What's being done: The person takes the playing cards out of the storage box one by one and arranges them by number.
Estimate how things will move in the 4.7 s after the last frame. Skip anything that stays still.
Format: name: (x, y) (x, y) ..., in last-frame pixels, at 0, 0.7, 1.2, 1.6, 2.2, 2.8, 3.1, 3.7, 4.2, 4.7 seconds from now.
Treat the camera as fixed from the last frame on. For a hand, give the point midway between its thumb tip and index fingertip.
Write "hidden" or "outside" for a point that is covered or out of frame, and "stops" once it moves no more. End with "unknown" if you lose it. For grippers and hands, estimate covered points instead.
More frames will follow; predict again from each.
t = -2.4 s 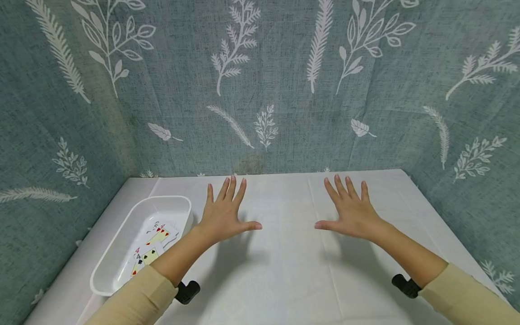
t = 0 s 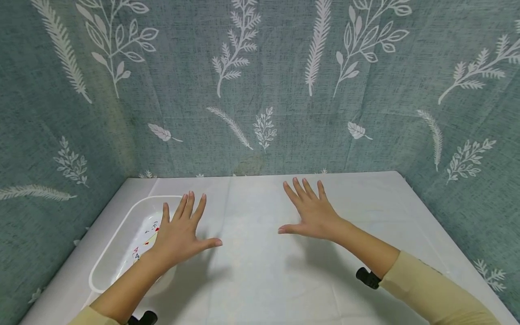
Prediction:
white plastic storage box: (138, 240) (138, 240) (138, 240) (138, 240) (138, 240) (138, 240) (138, 240) (150, 243) (150, 244) (154, 243)

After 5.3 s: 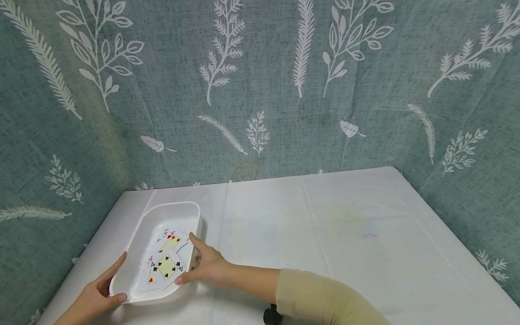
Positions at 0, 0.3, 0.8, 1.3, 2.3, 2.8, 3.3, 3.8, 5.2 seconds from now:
white plastic storage box: (158, 251) (165, 250) (176, 248) (187, 245) (208, 242) (221, 240) (234, 237) (247, 235) (270, 232)
four of spades playing card: (167, 266) (172, 265) (183, 263) (194, 261) (214, 256) (226, 254) (237, 251) (250, 250) (270, 246)
four of hearts playing card: (153, 275) (159, 274) (171, 273) (182, 271) (202, 265) (215, 263) (226, 260) (239, 258) (260, 255)
left hand: (125, 266) (131, 266) (144, 265) (156, 264) (180, 258) (193, 256) (206, 253) (219, 251) (242, 247)
right hand: (178, 253) (185, 252) (197, 252) (208, 250) (230, 244) (242, 242) (255, 240) (268, 239) (291, 236)

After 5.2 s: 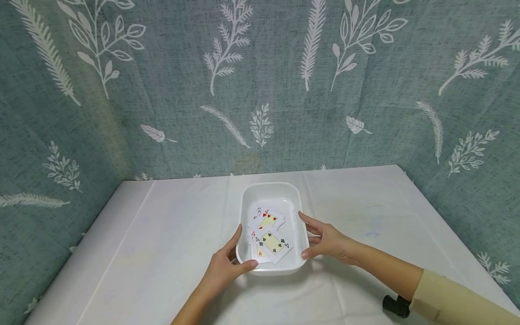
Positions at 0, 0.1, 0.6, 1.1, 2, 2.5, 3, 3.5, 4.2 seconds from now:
right hand: (293, 233) (294, 233) (293, 233) (295, 226) (286, 210) (270, 215) (260, 224) (258, 236) (261, 237)

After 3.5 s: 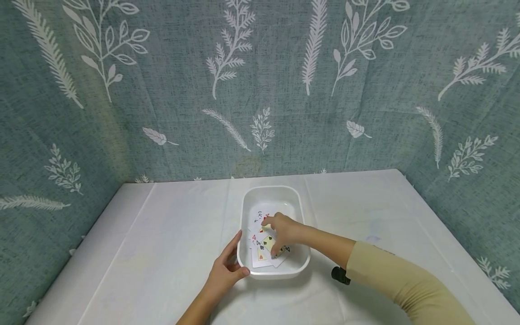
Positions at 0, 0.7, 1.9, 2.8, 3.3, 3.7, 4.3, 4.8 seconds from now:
four of spades playing card: (271, 246) (271, 247) (281, 209) (312, 190) (320, 197) (317, 204) (316, 207) (315, 208)
right hand: (259, 239) (262, 240) (278, 198) (311, 180) (317, 187) (314, 193) (313, 198) (312, 200)

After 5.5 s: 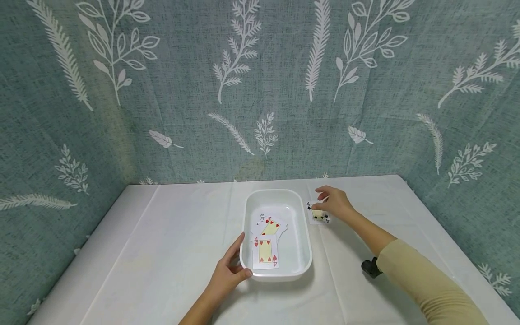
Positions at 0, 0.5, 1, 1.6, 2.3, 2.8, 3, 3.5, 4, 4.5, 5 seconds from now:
four of hearts playing card: (265, 252) (265, 252) (265, 252) (265, 252) (265, 252) (265, 250) (265, 247) (265, 239) (270, 226) (283, 212) (296, 202)
right hand: (306, 198) (292, 195) (276, 203) (258, 224) (257, 242) (260, 241) (260, 237) (259, 225) (265, 212) (278, 198) (293, 189)

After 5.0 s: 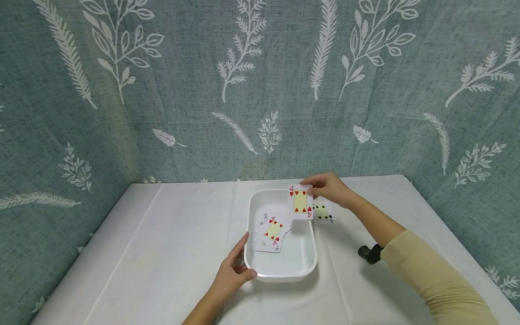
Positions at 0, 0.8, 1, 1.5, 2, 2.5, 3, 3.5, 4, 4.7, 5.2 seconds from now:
four of hearts playing card: (301, 202) (329, 200) (334, 204) (348, 208) stops
right hand: (297, 188) (325, 188) (329, 191) (340, 195) (342, 197) (339, 201) (338, 203) (331, 196) (313, 193) (292, 200) (277, 211)

